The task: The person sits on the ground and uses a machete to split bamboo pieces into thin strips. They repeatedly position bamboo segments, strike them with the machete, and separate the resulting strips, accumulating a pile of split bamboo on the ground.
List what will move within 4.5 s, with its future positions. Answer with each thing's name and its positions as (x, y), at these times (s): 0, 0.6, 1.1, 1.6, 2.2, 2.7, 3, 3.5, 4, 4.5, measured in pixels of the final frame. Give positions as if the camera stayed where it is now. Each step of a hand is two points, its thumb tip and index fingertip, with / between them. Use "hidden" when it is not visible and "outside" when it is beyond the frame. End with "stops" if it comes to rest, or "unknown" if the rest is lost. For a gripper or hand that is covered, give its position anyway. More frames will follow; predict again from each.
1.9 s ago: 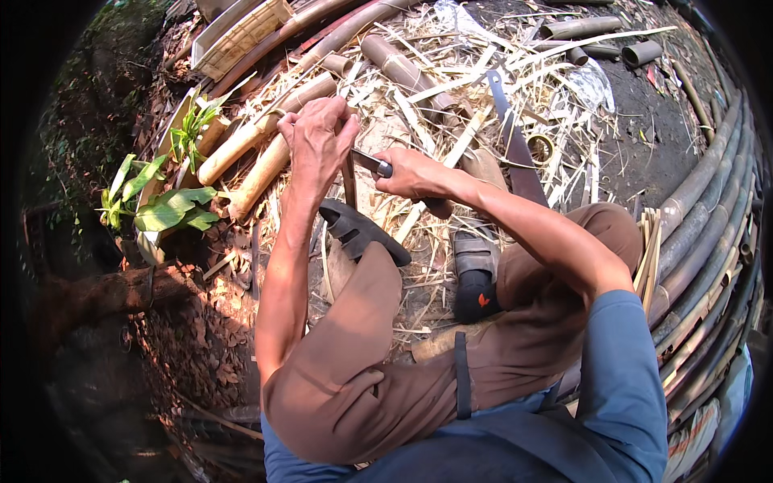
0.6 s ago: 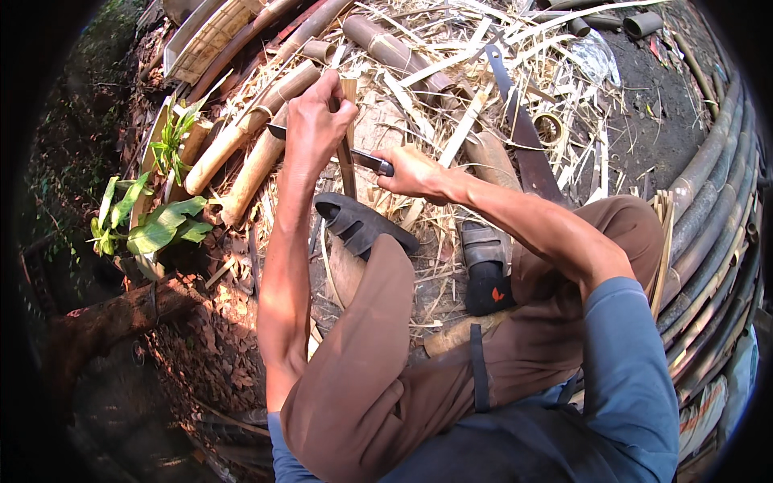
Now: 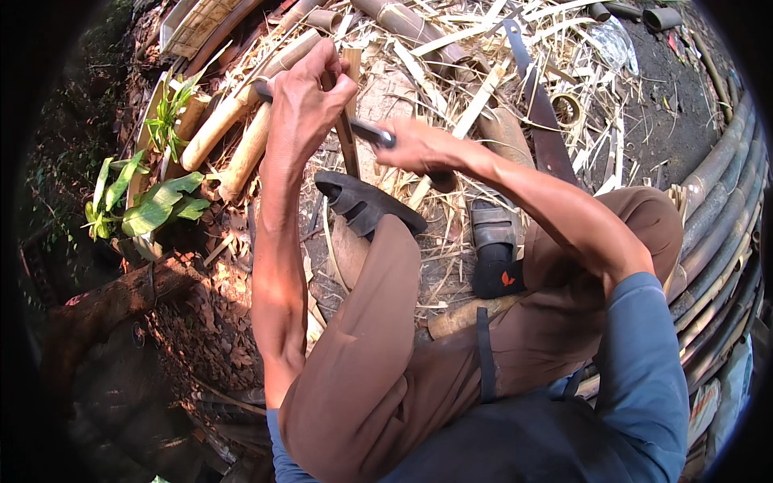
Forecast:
machete with dark handle: (359, 127) (365, 179) (359, 189) (362, 208) (350, 253) (387, 232) (384, 234) (406, 228) (375, 233) (377, 224)
pale split bamboo strip: (350, 111) (347, 111) (318, 149) (332, 184) (295, 247) (277, 217) (267, 282) (269, 267) (283, 267) (285, 249)
thin split bamboo strip: hidden hidden hidden hidden (293, 262) (286, 268) (203, 278) (299, 286) stops
left hand: (345, 76)/(335, 76) (338, 79)/(318, 83) (302, 95)/(291, 96) (315, 121)/(305, 121) (221, 243)/(231, 251) (191, 270)/(212, 250) (181, 286)/(184, 268) (220, 294)/(224, 296) (251, 288)/(284, 290) (250, 274)/(267, 274)
right hand: (386, 162)/(389, 157) (390, 196)/(386, 185) (392, 210)/(385, 191) (397, 229)/(391, 217) (373, 269)/(386, 265) (408, 250)/(424, 255) (410, 251)/(424, 251) (414, 247)/(422, 240) (389, 255)/(399, 248) (396, 239)/(407, 234)

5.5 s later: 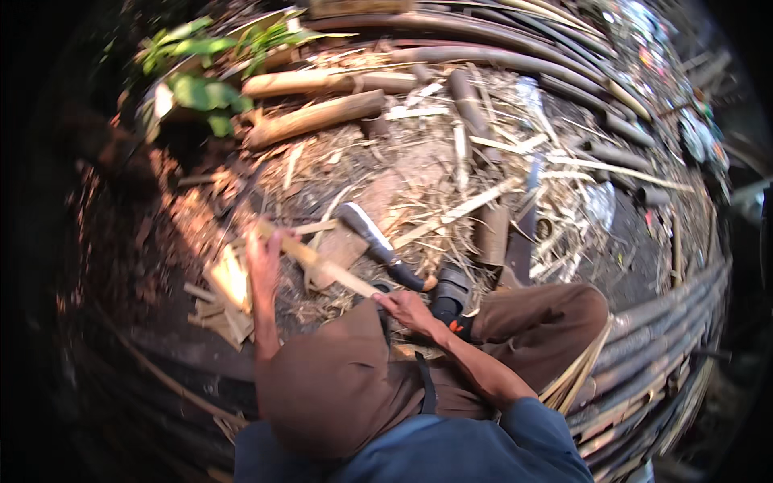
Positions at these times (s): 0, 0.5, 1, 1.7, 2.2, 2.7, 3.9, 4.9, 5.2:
pale split bamboo strip: (321, 263) (361, 217) (314, 198) (342, 254) (333, 245) (317, 223) (213, 431) hidden hidden
thin split bamboo strip: (312, 227) (271, 248) (252, 258) (352, 279) (343, 270) (302, 231) (214, 437) hidden hidden
left hand: (272, 230)/(265, 216) (294, 238)/(299, 248) (263, 256)/(286, 242) (266, 216)/(282, 212) (240, 199)/(267, 202) (290, 218)/(304, 208) (204, 468)/(205, 461) (236, 463)/(234, 468) (214, 308)/(213, 302)
right hand: (375, 296)/(387, 308) (412, 269)/(419, 286) (355, 255)/(376, 259) (386, 304)/(386, 309) (366, 298)/(381, 310) (366, 289)/(375, 299) (394, 261)/(397, 252) (405, 281)/(415, 260) (399, 287)/(408, 267)

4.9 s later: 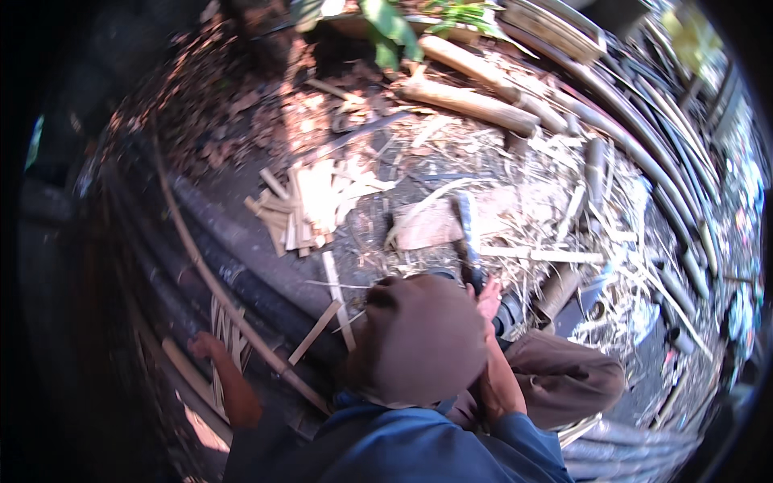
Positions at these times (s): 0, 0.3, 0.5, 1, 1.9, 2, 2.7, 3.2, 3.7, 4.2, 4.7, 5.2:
machete with dark handle: (469, 235) (475, 246) (469, 251) (471, 259) (507, 239) (499, 228) (499, 228) (490, 246) (475, 212) (473, 236) (477, 222) (493, 238)
bamboo slat with brown skin: hidden hidden hidden hidden (489, 192) (493, 198) (503, 211) (495, 205) (491, 197) (477, 191) (465, 186) (480, 193)
left hand: (195, 342)/(188, 345) (293, 199)/(295, 193) (468, 240)/(472, 230) (500, 236)/(501, 231) (461, 122)/(471, 137) (465, 134)/(473, 151) (465, 154)/(469, 168) (456, 140)/(462, 153) (467, 148)/(459, 154) (444, 129)/(436, 139) (423, 115)/(425, 138) (452, 124)/(447, 142)
right hand: (464, 286)/(483, 275) (457, 288)/(474, 277) (443, 281)/(460, 275) (450, 278)/(457, 277) (479, 266)/(482, 265) (474, 257)/(473, 257) (480, 248)/(468, 258) (470, 264)/(465, 272) (463, 242)/(457, 249) (458, 256)/(455, 261) (456, 250)/(455, 255) (470, 260)/(468, 269)

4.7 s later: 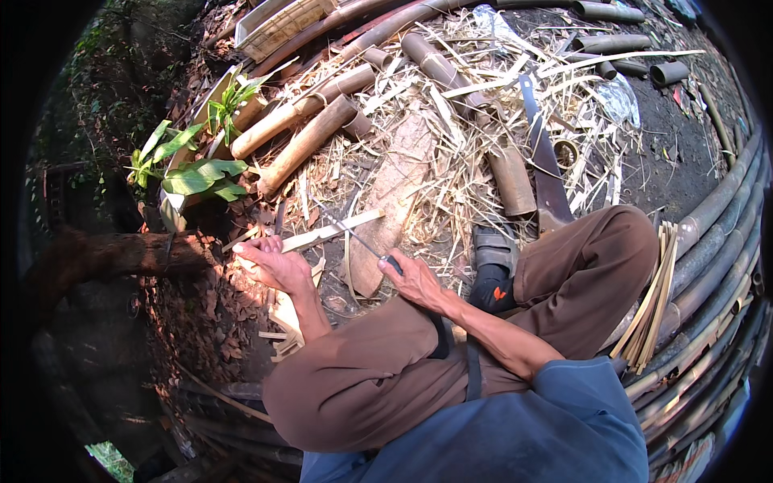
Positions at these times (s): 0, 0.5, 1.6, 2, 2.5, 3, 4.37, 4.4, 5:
machete with dark handle: (360, 239) (397, 225) (405, 224) (409, 228) (393, 222) (372, 248) (365, 241) (353, 246) (367, 227)
bamboo slat with brown skin: (319, 234) (324, 231) (294, 216) (307, 222) (331, 233) stops
left hand: (235, 247)/(259, 249) (246, 234)/(265, 238) (300, 214)/(306, 202) (245, 227)/(262, 221) (249, 250)/(275, 249) (243, 253)/(271, 251) (251, 242)/(267, 239) (255, 242)/(271, 239) (259, 238)/(278, 240)
right hand: (383, 265)/(393, 263) (414, 249)/(424, 253) (418, 247)/(423, 258) (418, 252)/(427, 256) (397, 249)/(406, 254) (397, 260)/(406, 261) (389, 265)/(396, 264) (379, 268)/(387, 265) (381, 254)/(390, 258)

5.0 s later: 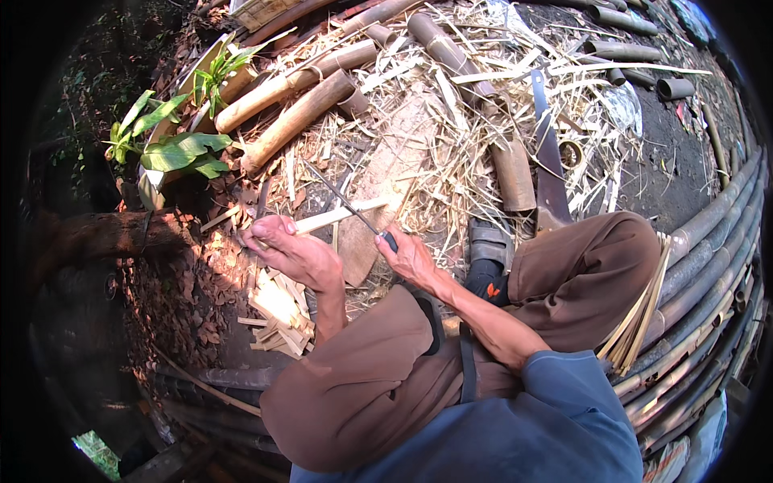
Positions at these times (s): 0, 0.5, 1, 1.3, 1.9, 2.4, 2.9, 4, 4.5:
machete with dark handle: (359, 214) (351, 225) (393, 211) (321, 232) (329, 237) (392, 215) (391, 219) (403, 167) (363, 170)
bamboo slat with brown skin: (324, 219) (318, 217) (321, 216) (317, 224) (321, 221) (305, 218) (301, 227) (301, 203) (319, 195)
left hand: (245, 226)/(266, 227) (236, 231)/(259, 233) (241, 229)/(262, 234) (225, 247)/(260, 254) (221, 251)/(257, 259) (209, 251)/(235, 218) (211, 241)/(233, 238) (306, 195)/(308, 182) (297, 204)/(329, 184)
right hand: (373, 243)/(382, 247) (364, 253)/(373, 254) (397, 237)/(407, 242) (359, 257)/(368, 255) (374, 250)/(386, 252) (404, 237)/(412, 237) (402, 241)/(411, 249) (413, 224)/(415, 203) (394, 233)/(388, 190)

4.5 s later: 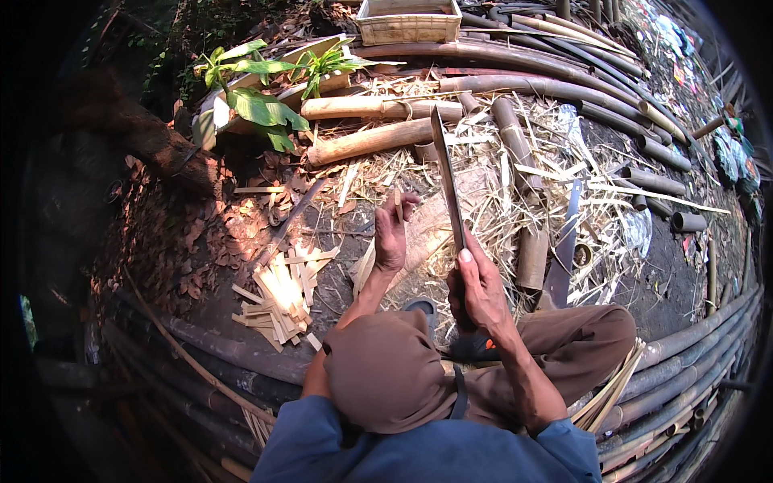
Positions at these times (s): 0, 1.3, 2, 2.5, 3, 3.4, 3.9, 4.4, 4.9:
machete with dark handle: (453, 203) (441, 211) (434, 210) (399, 243) (382, 250) (423, 261) (363, 233) (412, 243) (426, 253)
bamboo slat with brown skin: (399, 208) (430, 232) (433, 233) (392, 244) (371, 237) (357, 225) (377, 227) (381, 221) (383, 217)
left hand: (380, 205)/(408, 203) (419, 226)/(438, 234) (423, 225)/(439, 234) (371, 239)/(370, 256) (306, 232)/(319, 247) (289, 208)/(294, 202) (300, 206)/(317, 224) (296, 198)/(316, 216) (300, 189)/(321, 207)
right hand: (459, 255)/(460, 225) (456, 254)/(437, 239) (446, 267)/(446, 235) (412, 276)/(413, 281) (396, 280)/(397, 297) (433, 286)/(433, 284) (391, 271)/(400, 259) (409, 270)/(417, 271) (428, 273)/(437, 276)

